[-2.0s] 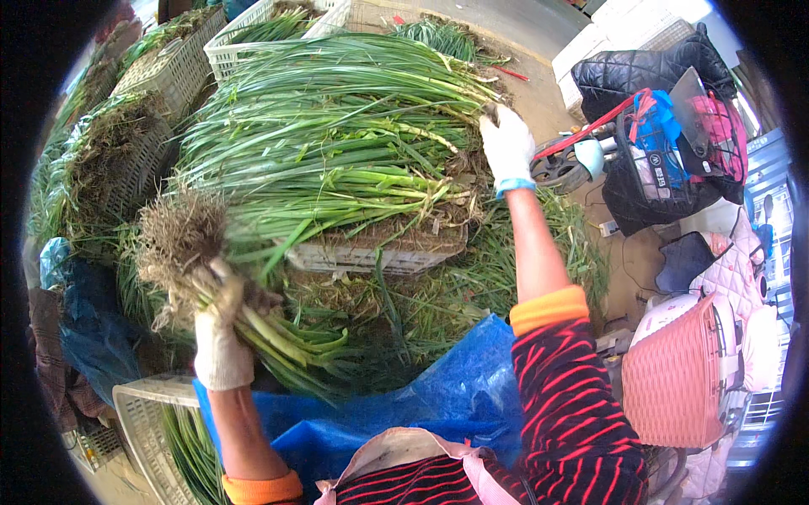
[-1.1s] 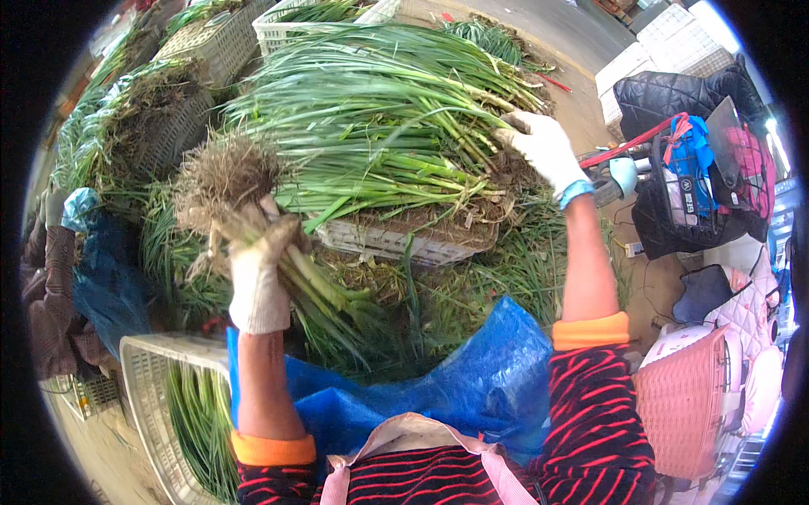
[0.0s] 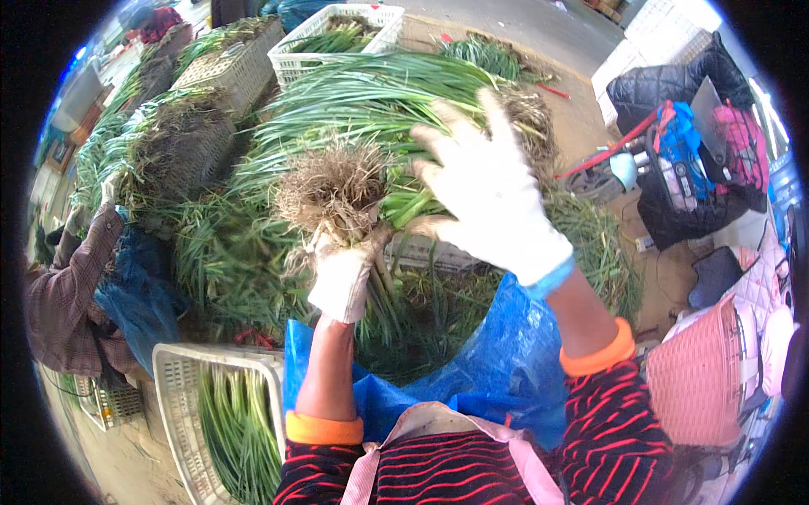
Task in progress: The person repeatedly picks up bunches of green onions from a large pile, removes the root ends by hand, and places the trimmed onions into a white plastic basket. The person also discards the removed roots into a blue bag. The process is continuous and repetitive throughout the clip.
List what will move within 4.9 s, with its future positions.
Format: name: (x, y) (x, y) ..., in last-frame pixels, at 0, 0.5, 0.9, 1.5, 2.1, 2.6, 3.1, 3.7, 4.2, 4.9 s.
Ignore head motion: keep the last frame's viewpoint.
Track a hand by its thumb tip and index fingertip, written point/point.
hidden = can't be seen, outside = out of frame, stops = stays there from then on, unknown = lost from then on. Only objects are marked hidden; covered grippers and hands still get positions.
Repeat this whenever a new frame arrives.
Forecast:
bunch of green onions with roots: (354, 246) (356, 241) (360, 248) (378, 292) (330, 253) (341, 244) (353, 238) (300, 242) (334, 239) (349, 245)
single green onion: (402, 208) (429, 231) (426, 239) hidden hidden hidden hidden hidden hidden hidden
single green onion: hidden hidden hidden (456, 103) (448, 44) (387, 243) (392, 230) (340, 222) (372, 224) (388, 244)
left hand: (384, 231)/(361, 201) (388, 249)/(373, 226) (391, 252)/(374, 235) (395, 317)/(398, 274) (349, 250)/(346, 224) (361, 236)/(362, 215) (373, 229)/(362, 212) (299, 214)/(307, 213) (348, 225)/(345, 217) (372, 228)/(361, 214)
right hand: (427, 210)/(430, 174) (577, 128)/(585, 122) (558, 193)/(543, 172) (526, 137)/(524, 129) (542, 110)/(535, 121) (435, 286)/(433, 287) (426, 237)/(415, 234) (549, 273)/(551, 268) (424, 261)/(430, 252) (444, 241)/(444, 219)

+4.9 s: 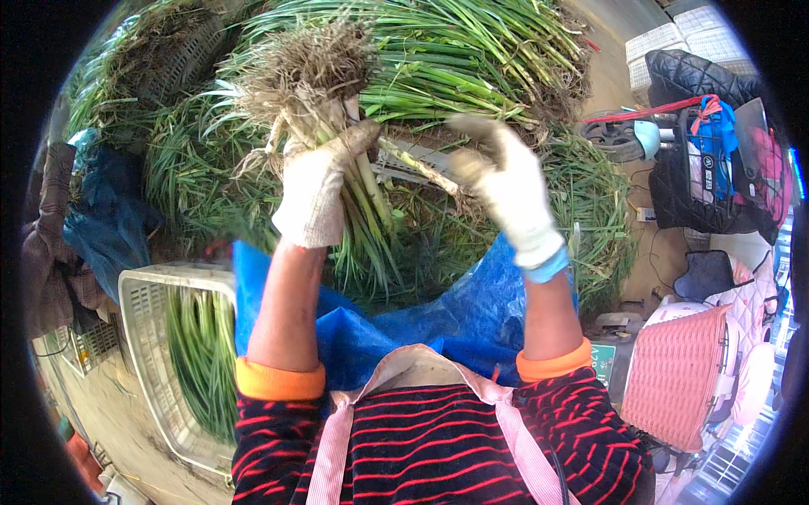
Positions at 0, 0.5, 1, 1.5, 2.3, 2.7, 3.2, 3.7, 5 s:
bunch of green onions with roots: (339, 145) (345, 152) (349, 153) (352, 159) (407, 202) (341, 179) (310, 160) (318, 166) (362, 154)
single green onion: (389, 148) (393, 149) (400, 148) (412, 172) (454, 206) hidden hidden hidden hidden
single green onion: hidden hidden hidden hidden hidden hidden hidden (436, 42) (420, 164)
left hand: (371, 125)/(358, 108) (368, 126)/(361, 113) (371, 128)/(373, 117) (371, 143)/(366, 125) (426, 226)/(422, 211) (365, 197)/(359, 181) (331, 142)/(322, 123) (343, 156)/(327, 132) (397, 154)/(386, 118)
right hand: (459, 155)/(462, 129) (426, 154)/(438, 119) (421, 160)/(424, 154) (533, 214)/(529, 212) (503, 187)/(495, 157) (517, 77)/(520, 77) (552, 58)/(535, 66) (512, 65)/(511, 67) (447, 142)/(427, 144)

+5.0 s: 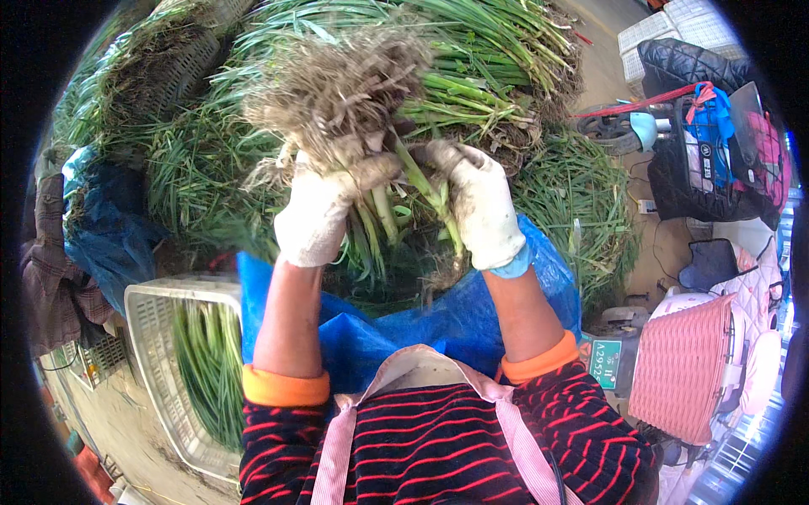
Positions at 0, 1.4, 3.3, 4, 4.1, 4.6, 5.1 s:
bunch of green onions with roots: (354, 164) (395, 211) (290, 154) (325, 158) (338, 159) (301, 143) (338, 167)
single green onion: (411, 170) (436, 206) hidden hidden hidden hidden hidden
thick green onion: hidden hidden outside (391, 146) (403, 150) (381, 140) (397, 142)
left hand: (387, 162)/(375, 128) (419, 229)/(417, 208) (307, 135)/(299, 111) (346, 145)/(347, 113) (363, 145)/(354, 114) (328, 126)/(321, 107) (357, 168)/(352, 141)
right hand: (437, 147)/(418, 150) (471, 188)/(472, 169) (636, 38)/(624, 33) (429, 186)/(429, 147) (425, 181)/(433, 150) (596, 230)/(601, 222) (411, 157)/(418, 137)

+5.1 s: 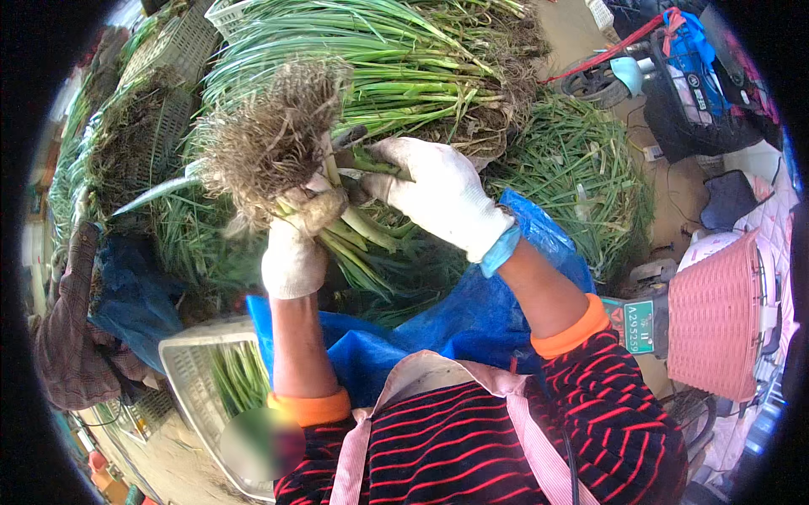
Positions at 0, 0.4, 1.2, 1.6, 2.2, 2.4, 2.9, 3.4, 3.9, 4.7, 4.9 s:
bunch of green onions with roots: (310, 199) (275, 196) (244, 203) (314, 207) (281, 196) (299, 193) (336, 203) (338, 203) (375, 215) (401, 217) (399, 234)
thick green onion: (360, 160) (333, 167) (309, 166) (367, 207) (324, 183) (346, 187) (384, 207) (392, 161) (409, 191) hidden hidden
left hand: (326, 197)/(319, 171) (286, 180)/(284, 151) (242, 178)/(246, 164) (336, 206)/(331, 177) (297, 168)/(293, 161) (319, 174)/(312, 156) (367, 184)/(354, 169) (366, 196)/(359, 173) (403, 222)/(401, 200) (436, 229)/(426, 216) (437, 230)/(434, 211)
right hand: (377, 172)/(382, 148) (392, 148)/(376, 156) (463, 187)/(448, 160) (454, 201)/(428, 194) (551, 162)/(549, 162) (464, 172)/(461, 144) (427, 232)/(443, 216) (504, 163)/(502, 150) (433, 148)/(425, 114) (528, 89)/(531, 48) (394, 204)/(362, 186)

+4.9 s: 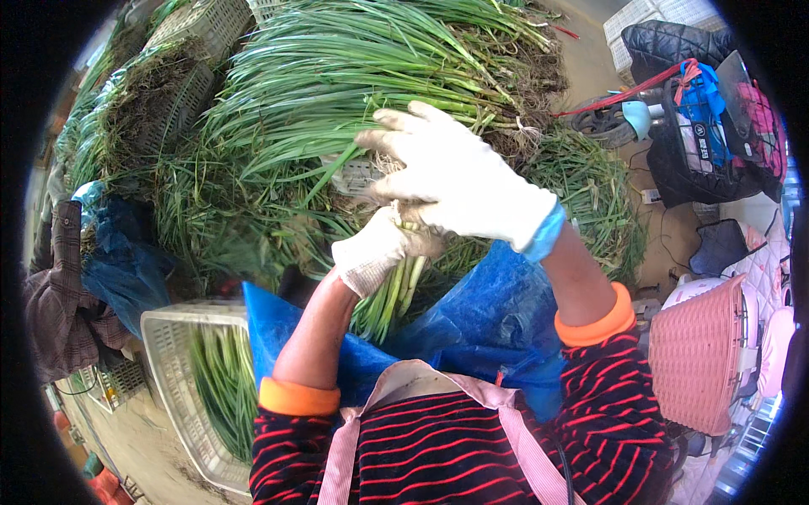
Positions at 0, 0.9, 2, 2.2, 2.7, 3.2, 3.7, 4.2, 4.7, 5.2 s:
bunch of green onions with roots: (407, 240) (394, 225) (393, 235) (352, 214) (316, 184) (338, 191) (251, 187) (255, 183) (371, 238) (288, 195)
single green onion: hidden hidden (422, 32) (437, 37) (408, 59) (393, 169) (308, 161) (322, 150) (411, 223) hidden
left hand: (444, 241)/(442, 222) (423, 238)/(421, 218) (417, 259)/(418, 240) (374, 216)/(366, 183) (333, 181)/(327, 158) (371, 192)/(346, 138) (255, 158)/(259, 148) (269, 164)/(265, 149) (387, 255)/(385, 197) (295, 183)/(290, 157)
right hand: (408, 209)/(380, 187) (465, 172)/(453, 157) (469, 89)/(469, 88) (489, 86)/(498, 84) (458, 132)/(444, 144) (410, 172)/(402, 169) (502, 234)/(508, 227) (443, 187)/(438, 163) (498, 160)/(490, 151) (441, 87)/(445, 89)

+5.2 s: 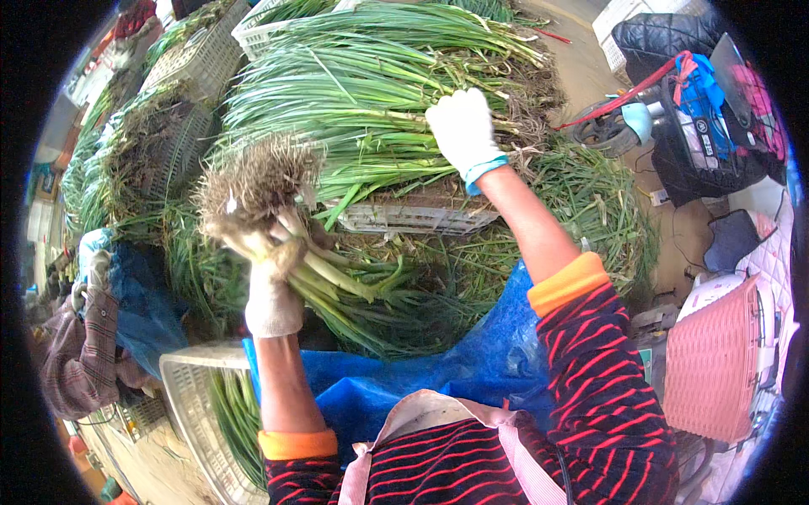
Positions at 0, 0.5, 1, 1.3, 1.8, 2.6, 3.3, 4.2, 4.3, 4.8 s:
bunch of green onions with roots: (288, 252) (285, 238) (286, 239) (252, 238) (288, 244) (260, 233) (318, 248) (287, 243) (298, 242) (300, 246)
thin green onion: (367, 111) (329, 214) (334, 226) (309, 214) (338, 234) (307, 216) (371, 239) (350, 225) (356, 229) (357, 232)
left hand: (292, 243)/(288, 212) (292, 234)/(282, 200) (295, 227)/(279, 207) (254, 221)/(241, 206) (291, 226)/(290, 204) (256, 212)/(259, 202) (332, 245)/(312, 200) (303, 234)/(278, 201) (312, 232)/(294, 200) (311, 233)/(306, 210)
right hand: (434, 119)/(439, 120) (421, 263)/(416, 249) (422, 287)/(423, 276) (547, 231)/(550, 212) (380, 270)/(387, 247) (545, 206)/(555, 183) (394, 252)/(400, 236) (468, 230)/(476, 188) (406, 248)/(409, 211) (498, 212)/(493, 229)

